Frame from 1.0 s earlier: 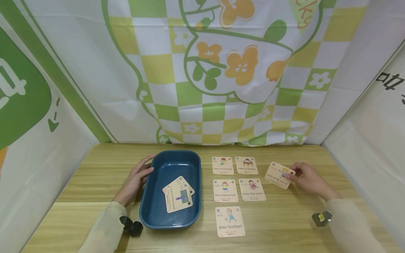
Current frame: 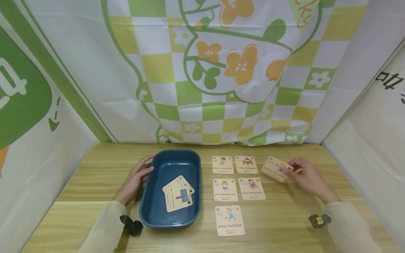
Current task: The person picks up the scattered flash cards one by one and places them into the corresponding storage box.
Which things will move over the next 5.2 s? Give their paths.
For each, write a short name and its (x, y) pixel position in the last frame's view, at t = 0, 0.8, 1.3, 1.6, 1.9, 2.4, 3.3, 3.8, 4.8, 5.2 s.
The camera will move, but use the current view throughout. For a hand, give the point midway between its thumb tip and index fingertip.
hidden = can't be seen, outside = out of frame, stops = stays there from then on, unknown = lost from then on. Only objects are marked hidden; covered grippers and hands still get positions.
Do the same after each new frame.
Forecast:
play ping-pong flash card: (277, 169) (268, 167) (254, 168) (247, 169) (240, 170) (227, 174) (203, 179) (192, 184) (187, 195) (175, 208)
right hand: (276, 168) (267, 166) (255, 168) (248, 170) (240, 172) (228, 174) (206, 179) (196, 182) (188, 191) (188, 191)

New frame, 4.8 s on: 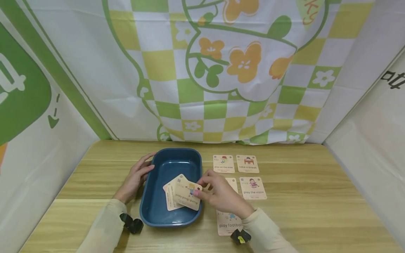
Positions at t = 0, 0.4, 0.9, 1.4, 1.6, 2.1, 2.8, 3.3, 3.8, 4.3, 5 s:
play ping-pong flash card: (188, 194) (174, 207) stops
play football flash card: (230, 220) (230, 220) (230, 220) (230, 220) (230, 220) (230, 220) (230, 220) (230, 221) (231, 221) (232, 214) (229, 210)
right hand: (189, 190) (189, 191) (195, 190) (207, 192) (213, 194) (225, 205) (230, 216) (231, 218) (232, 216) (232, 210) (230, 203)

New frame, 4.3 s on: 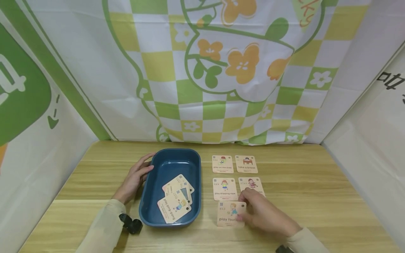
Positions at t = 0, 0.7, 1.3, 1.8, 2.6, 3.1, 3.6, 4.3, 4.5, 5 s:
play football flash card: (231, 214) (228, 210) (221, 199) (210, 187) (189, 182) (186, 187) (186, 190) (179, 206) stops
right hand: (231, 209) (229, 203) (223, 194) (214, 184) (193, 178) (189, 182) (188, 187) (191, 187) (196, 186) (213, 184)

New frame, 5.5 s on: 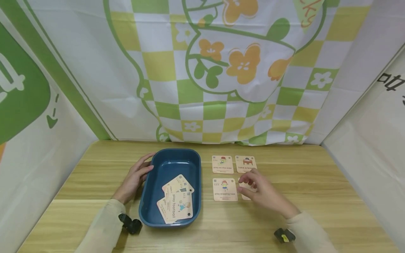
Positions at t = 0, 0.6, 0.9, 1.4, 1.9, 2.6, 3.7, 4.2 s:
play the violin flash card: (249, 189) (249, 189) (249, 189) (251, 188) (252, 190) (254, 190) (251, 184) (237, 182)
right hand: (233, 185) (242, 187) (245, 187) (247, 187) (247, 188) (251, 184) (246, 180) (233, 179)

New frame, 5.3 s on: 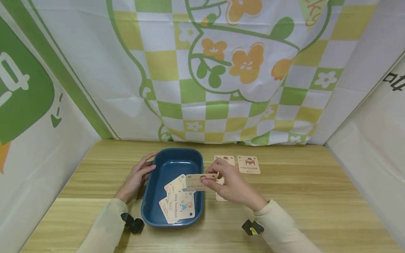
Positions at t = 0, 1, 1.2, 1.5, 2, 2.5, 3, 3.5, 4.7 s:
play the violin flash card: (201, 182) (186, 188) (179, 189) (168, 197) (170, 191) stops
right hand: (197, 179) (183, 185) (184, 186) (185, 187) (194, 186) (206, 185) (217, 185) (223, 187) (226, 189)

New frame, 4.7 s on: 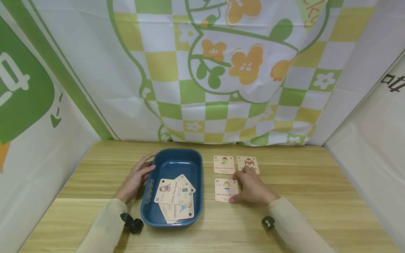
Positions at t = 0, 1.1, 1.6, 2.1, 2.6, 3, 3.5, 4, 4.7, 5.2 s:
play skipping rope flash card: (227, 190) (228, 192) (227, 191) (226, 188) (224, 184) (218, 180) (204, 180) (191, 188) (187, 196) (181, 198)
right hand: (225, 189) (229, 185) (228, 186) (226, 184) (224, 180) (218, 176) (205, 176) (193, 181) (186, 189) (188, 189)

